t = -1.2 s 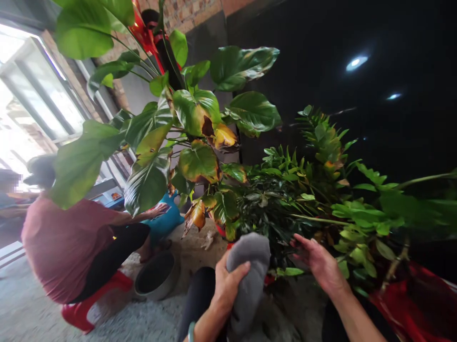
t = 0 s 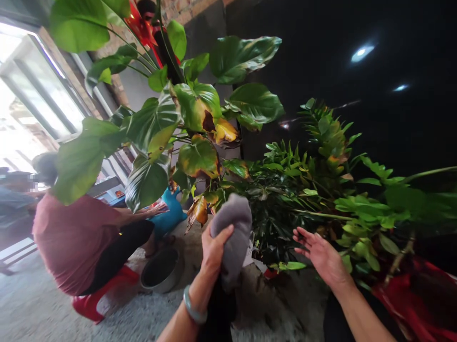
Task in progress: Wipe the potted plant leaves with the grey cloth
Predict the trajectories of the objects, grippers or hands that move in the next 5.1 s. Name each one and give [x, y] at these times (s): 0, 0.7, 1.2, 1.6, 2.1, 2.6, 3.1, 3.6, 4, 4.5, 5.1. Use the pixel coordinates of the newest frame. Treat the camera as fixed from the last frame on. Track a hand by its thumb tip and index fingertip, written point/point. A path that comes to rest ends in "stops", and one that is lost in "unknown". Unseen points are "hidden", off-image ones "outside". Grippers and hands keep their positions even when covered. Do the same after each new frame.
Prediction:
grey cloth: [235, 237] [239, 224] [242, 227] [227, 210] [246, 235] [257, 210] [277, 225] [287, 239] [281, 270] [285, 271] [278, 267]
left hand: [235, 226]/[230, 220] [242, 220]/[238, 215] [244, 221]/[241, 216] [229, 206]/[224, 200] [249, 232]/[245, 222] [258, 220]/[250, 208] [274, 239]/[270, 222] [283, 241]/[280, 226] [278, 270]/[277, 258] [284, 268]/[283, 255] [274, 265]/[276, 252]
right hand: [314, 232]/[299, 230] [313, 232]/[297, 230] [313, 233]/[298, 230] [314, 232]/[299, 230] [316, 232]/[301, 230] [317, 232]/[301, 230] [323, 231]/[308, 232] [327, 231]/[311, 233] [321, 231]/[305, 233] [326, 230]/[307, 231] [325, 230]/[306, 232]

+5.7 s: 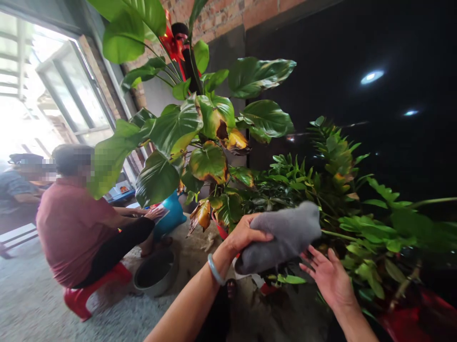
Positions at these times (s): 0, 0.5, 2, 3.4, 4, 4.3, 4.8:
grey cloth: [281, 237] [276, 250] [245, 265] [244, 234] [258, 253] [288, 265] [289, 277]
left hand: [274, 241]/[275, 228] [270, 255]/[271, 239] [243, 263]/[242, 247] [245, 235]/[242, 230] [261, 262]/[260, 250] [278, 273]/[278, 251] unknown
right hand: [329, 247]/[308, 247] [327, 247]/[307, 246] [320, 247]/[302, 247] [317, 247]/[300, 246] [313, 249]/[300, 250] [312, 249]/[303, 252] [315, 254]/[307, 253]

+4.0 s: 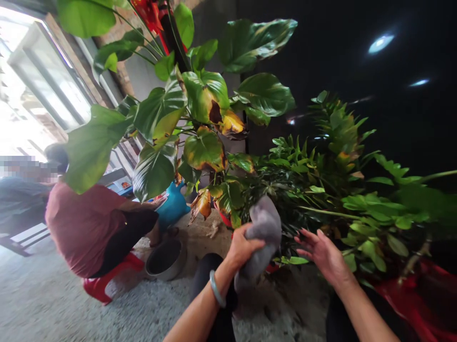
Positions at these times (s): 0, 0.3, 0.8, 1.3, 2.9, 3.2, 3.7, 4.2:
grey cloth: [261, 237] [290, 248] [292, 259] [294, 270] [253, 269] [247, 232] [245, 228] [239, 229]
left hand: [263, 246]/[262, 235] [281, 256]/[281, 235] unknown
right hand: [315, 230]/[302, 232] [314, 230]/[305, 234] [318, 235]/[309, 234] [296, 270]/[288, 265] [250, 250]/[249, 255] [243, 228]/[246, 232] [241, 224]/[244, 229] [238, 223]/[241, 227]

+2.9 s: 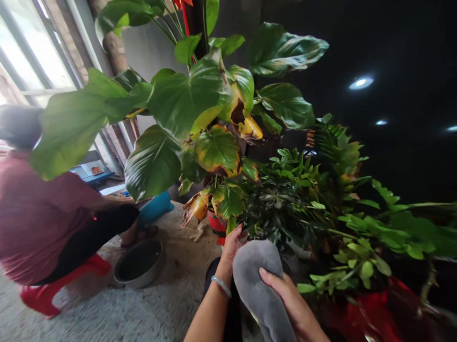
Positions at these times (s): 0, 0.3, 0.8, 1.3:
grey cloth: [261, 287] [256, 244] [257, 240] [250, 241]
left hand: [242, 226]/[243, 225] [240, 224]/[245, 229] [242, 227]/[246, 233] [242, 232]/[246, 237]
right hand: [260, 265]/[254, 270] [253, 240]/[253, 244] [254, 236]/[254, 241] [250, 235]/[250, 238]

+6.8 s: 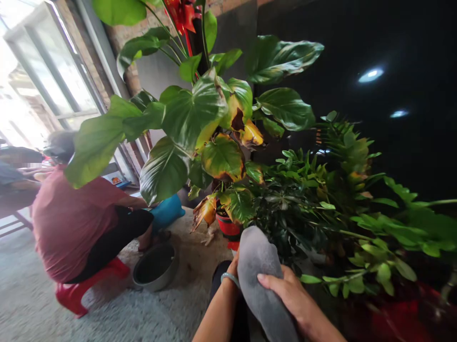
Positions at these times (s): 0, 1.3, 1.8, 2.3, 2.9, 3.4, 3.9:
grey cloth: [263, 280] [358, 274] [338, 293] [312, 305] [338, 301] [311, 311] [300, 309]
right hand: [261, 270]/[258, 266] [346, 249]/[338, 241] [330, 281]/[327, 277] [308, 287]/[305, 288] [331, 285]/[331, 282] [307, 280]/[303, 285] [299, 285]/[297, 287]

